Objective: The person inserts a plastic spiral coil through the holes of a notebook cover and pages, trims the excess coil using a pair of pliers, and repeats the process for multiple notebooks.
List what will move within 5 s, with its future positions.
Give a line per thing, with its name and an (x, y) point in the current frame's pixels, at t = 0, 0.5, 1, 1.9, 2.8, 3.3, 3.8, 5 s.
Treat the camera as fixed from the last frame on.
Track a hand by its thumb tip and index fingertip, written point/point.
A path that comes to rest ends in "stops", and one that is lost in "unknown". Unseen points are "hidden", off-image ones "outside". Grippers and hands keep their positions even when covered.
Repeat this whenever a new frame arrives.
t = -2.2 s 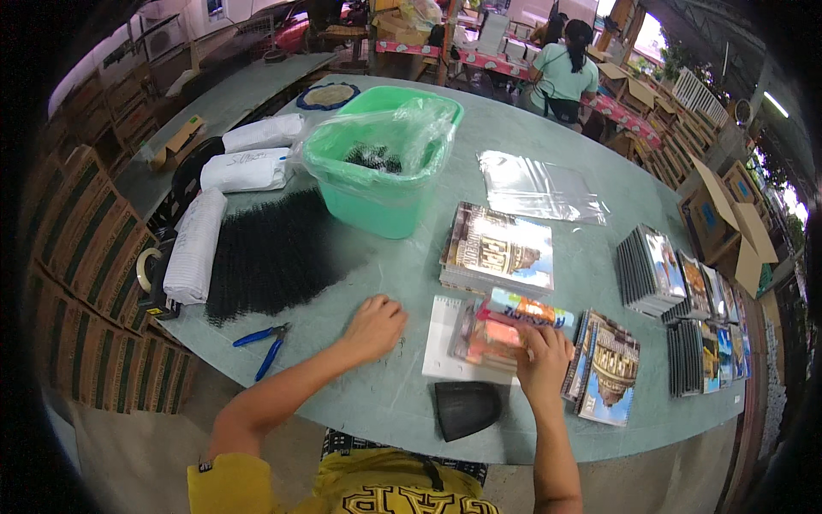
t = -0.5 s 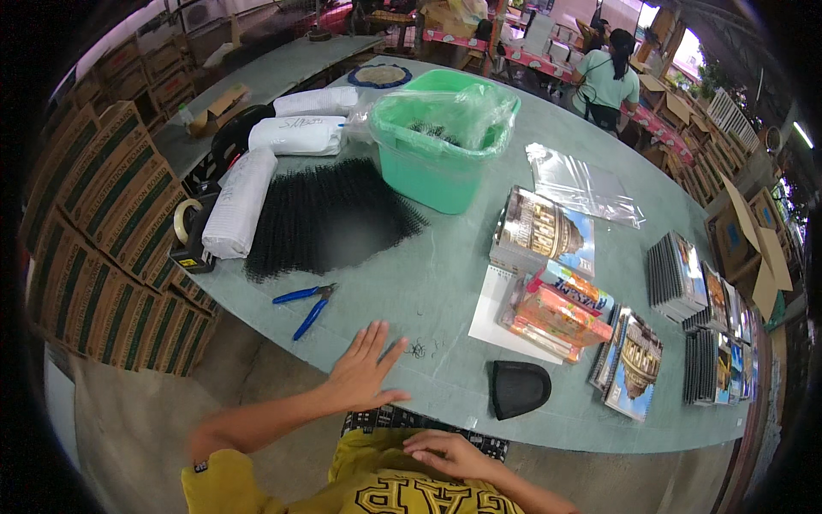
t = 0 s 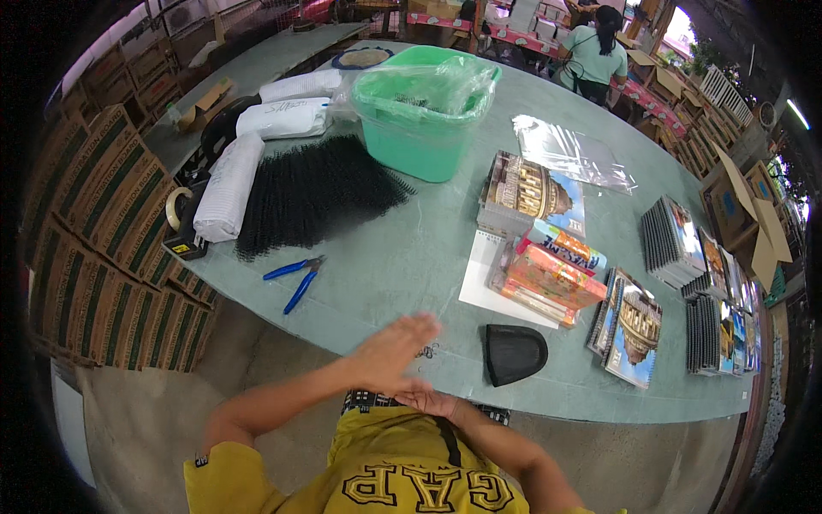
orange and pink book stand: (550, 274) (550, 274) (550, 274) (550, 274) (519, 273) (507, 272) stops
batch of unbound notebooks: (537, 195) (537, 195) (537, 195) (537, 195) (537, 195) (537, 195) (540, 181) (563, 107)
left hand: (430, 387)/(435, 326) (407, 383)/(406, 321) (417, 416)/(447, 376) (408, 338)/(404, 316) (491, 258)/(474, 228) (427, 262)/(430, 256) (428, 265)/(431, 259) (449, 223)/(436, 199)
right hand: (417, 369)/(393, 379) (438, 360)/(402, 360) (441, 368)/(412, 367) (477, 60)/(443, 83) (572, 289)/(550, 272) (517, 205)/(498, 185) (501, 220)/(489, 198) (582, 110)/(590, 80)

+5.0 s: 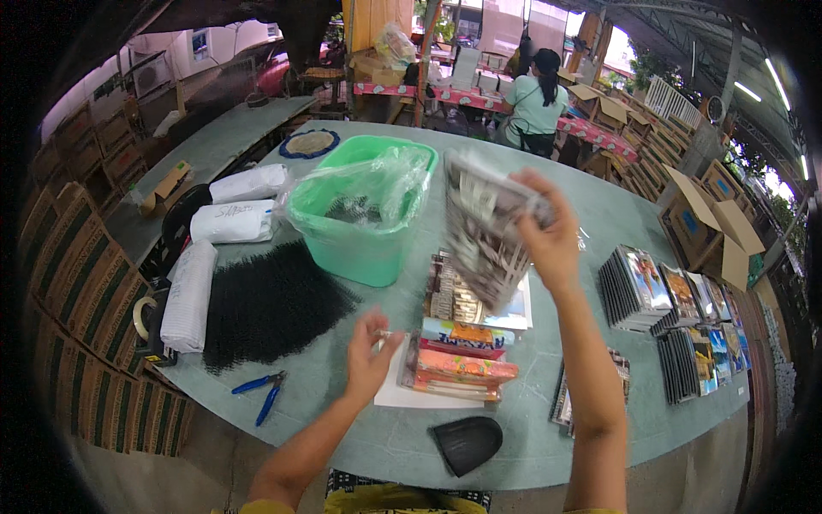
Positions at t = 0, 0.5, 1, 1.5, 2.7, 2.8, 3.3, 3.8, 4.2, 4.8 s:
batch of unbound notebooks: (488, 231) (479, 340) (491, 347) (495, 350) (461, 366) (492, 361) stops
spiral-bound notebook with domed building cover: (616, 375) (616, 375) (616, 375) (596, 395) stops
black plastic spiral coil: hidden hidden hidden hidden hidden hidden hidden (359, 364) (345, 335) (327, 294)
black plastic spiral coil: hidden hidden hidden hidden hidden hidden hidden (373, 414) (337, 389) (327, 417)
left hand: (395, 335)/(380, 311) (427, 343)/(417, 313) (417, 307)/(419, 304) (404, 309)/(410, 318) (203, 327)/(194, 329) (197, 315)/(191, 318) (190, 290)/(193, 285) (367, 319)/(364, 302) (288, 257)/(300, 270) (326, 240)/(332, 234)
right hand: (516, 210)/(524, 172) (509, 378)/(514, 358) (530, 325)/(524, 316) (613, 405)/(625, 409) (542, 330)/(541, 326) (536, 333)/(543, 321) (447, 370)/(438, 356) (415, 343)/(443, 345) (414, 336)/(441, 338) (436, 332)/(440, 321)

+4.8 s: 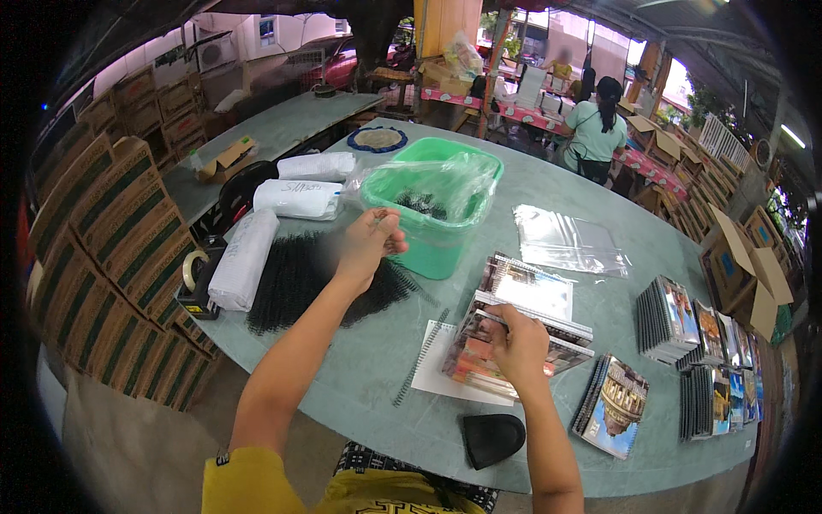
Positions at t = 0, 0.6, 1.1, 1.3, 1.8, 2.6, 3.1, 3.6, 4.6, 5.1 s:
blue-handled pliers: (306, 355) (306, 355) (306, 355) (306, 355) (306, 355) (306, 355) (302, 375) (326, 287) (433, 362) (419, 400)
black rubber pad: (493, 438) (493, 438) (493, 438) (493, 438) (493, 438) (493, 438) (493, 438) (493, 438) (493, 438) (492, 458)
black plastic spiral coil: (392, 272) (366, 349) (453, 319) (456, 315) (453, 312) (455, 311) (407, 315) (409, 316) (430, 301) (435, 311)
left hand: (400, 222)/(405, 219) (453, 322)/(449, 315) (456, 330)/(454, 313) (450, 326)/(449, 312) (440, 319)/(439, 310) (455, 316)/(451, 305) (342, 356)/(336, 334) (325, 306)/(323, 282) (421, 373)/(413, 355) (517, 443)/(530, 429)
right hand: (487, 322)/(493, 313) (471, 324)/(475, 314) (477, 326)/(474, 314) (472, 328)/(470, 314) (462, 317)/(471, 313) (469, 321)/(475, 314) (471, 323)/(481, 311) (471, 322)/(478, 310) (474, 315)/(482, 302) (464, 326)/(468, 311)

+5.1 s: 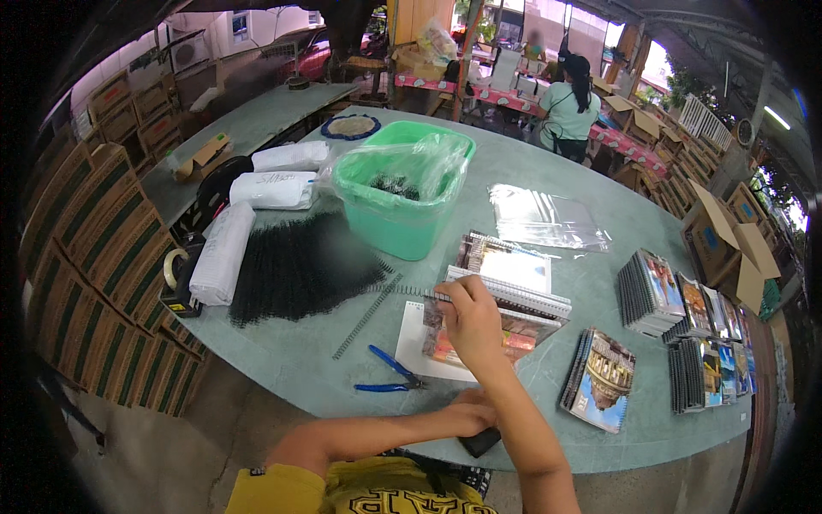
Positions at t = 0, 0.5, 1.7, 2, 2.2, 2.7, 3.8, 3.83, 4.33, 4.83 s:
black rubber pad: (479, 437) (410, 281) (470, 344) (479, 292) (485, 328) (451, 397) (484, 355) (490, 332) (503, 330) (474, 405)
notebook with domed building cover: (514, 324) (479, 312) (485, 322) (499, 322) (504, 328) (481, 317) (473, 313) (503, 327) (506, 326) (462, 310)
black plastic spiral coil: (408, 290) (453, 300) (456, 301) (500, 309) (500, 317) (397, 294) (458, 294) (423, 284) (424, 291) (455, 294)
left hand: (503, 421)/(515, 406) (400, 276)/(398, 252) (453, 330)/(472, 313) (460, 284)/(472, 262) (467, 317)/(478, 293) (472, 328)/(478, 313) (472, 340)/(485, 327) (471, 329)/(484, 315) (479, 311)/(495, 290) (478, 381)/(480, 365)
right hand: (439, 304)/(442, 288) (498, 315)/(499, 310) (516, 321)/(521, 313) (523, 318)/(524, 316) (519, 323)/(522, 320) (489, 319)/(492, 306) (519, 322)/(522, 314) (519, 323)/(520, 317) (518, 319)/(515, 316) (499, 323)/(506, 308)

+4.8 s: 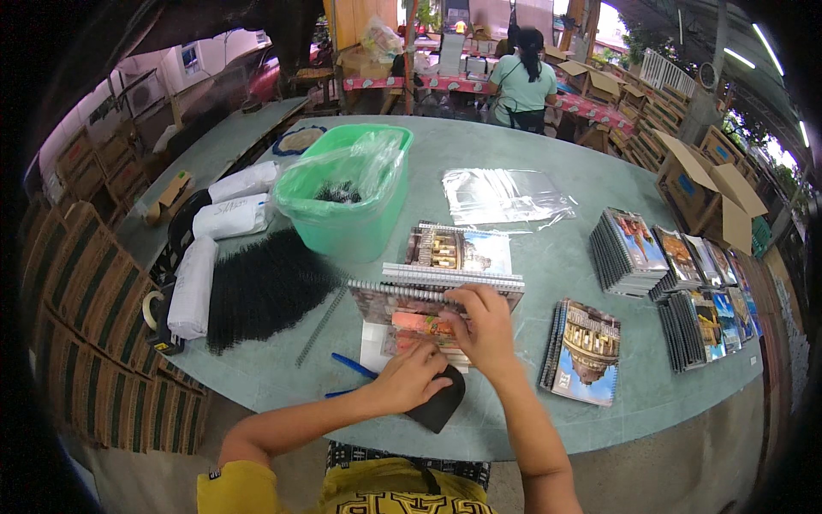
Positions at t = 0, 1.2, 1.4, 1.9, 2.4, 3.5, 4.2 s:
blue-handled pliers: (355, 375) (355, 375) (355, 375) (355, 375) (355, 375) (355, 375) (326, 316)
black rubber pad: (437, 400) (437, 395) (418, 314) (464, 328) (439, 400) stops
notebook with domed building cover: (408, 305) (410, 309) (463, 312) (383, 306) (450, 313) (405, 307) (453, 307)
black plastic spiral coil: (398, 290) (398, 297) (457, 300) (374, 293) (374, 290) (391, 294) (352, 284)
left hand: (442, 374)/(440, 358) (440, 384)/(443, 354) (417, 321)/(421, 288) (447, 321)/(460, 301) (453, 319)/(458, 292) (484, 340)/(487, 310) (354, 340)/(359, 326)
right hand: (451, 312)/(454, 296) (453, 307)/(454, 297) (459, 307)/(462, 294) (499, 301)/(477, 299) (474, 310)/(471, 298) (485, 320)/(484, 306) (373, 296)/(365, 273)

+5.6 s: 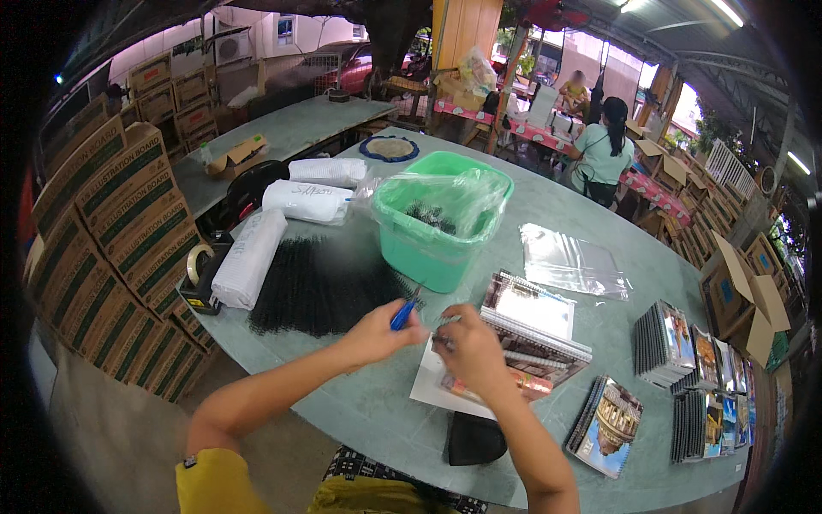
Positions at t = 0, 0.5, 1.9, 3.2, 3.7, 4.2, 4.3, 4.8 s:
blue-handled pliers: (406, 310) (461, 219) (402, 390) stops
notebook with domed building cover: (495, 355) (482, 361) (609, 426) stops
black plastic spiral coil: (451, 320) (475, 349) (586, 416) stops
black plastic spiral coil: (403, 341) (403, 341) hidden (450, 335) (452, 330) (448, 328) (443, 322) (450, 322)
left hand: (419, 350)/(418, 345) (462, 239)/(452, 218) (361, 335)/(350, 335) (454, 335)/(447, 324) (449, 336)/(445, 325) (447, 331)/(435, 323) (452, 327)/(443, 313) (449, 341)/(445, 329)
right hand: (440, 342)/(444, 330) (501, 369)/(502, 349) (556, 348)/(582, 331) (465, 343)/(470, 328) (472, 344)/(469, 330) (467, 339)/(469, 324) (459, 334)/(466, 319) (469, 337)/(474, 327)

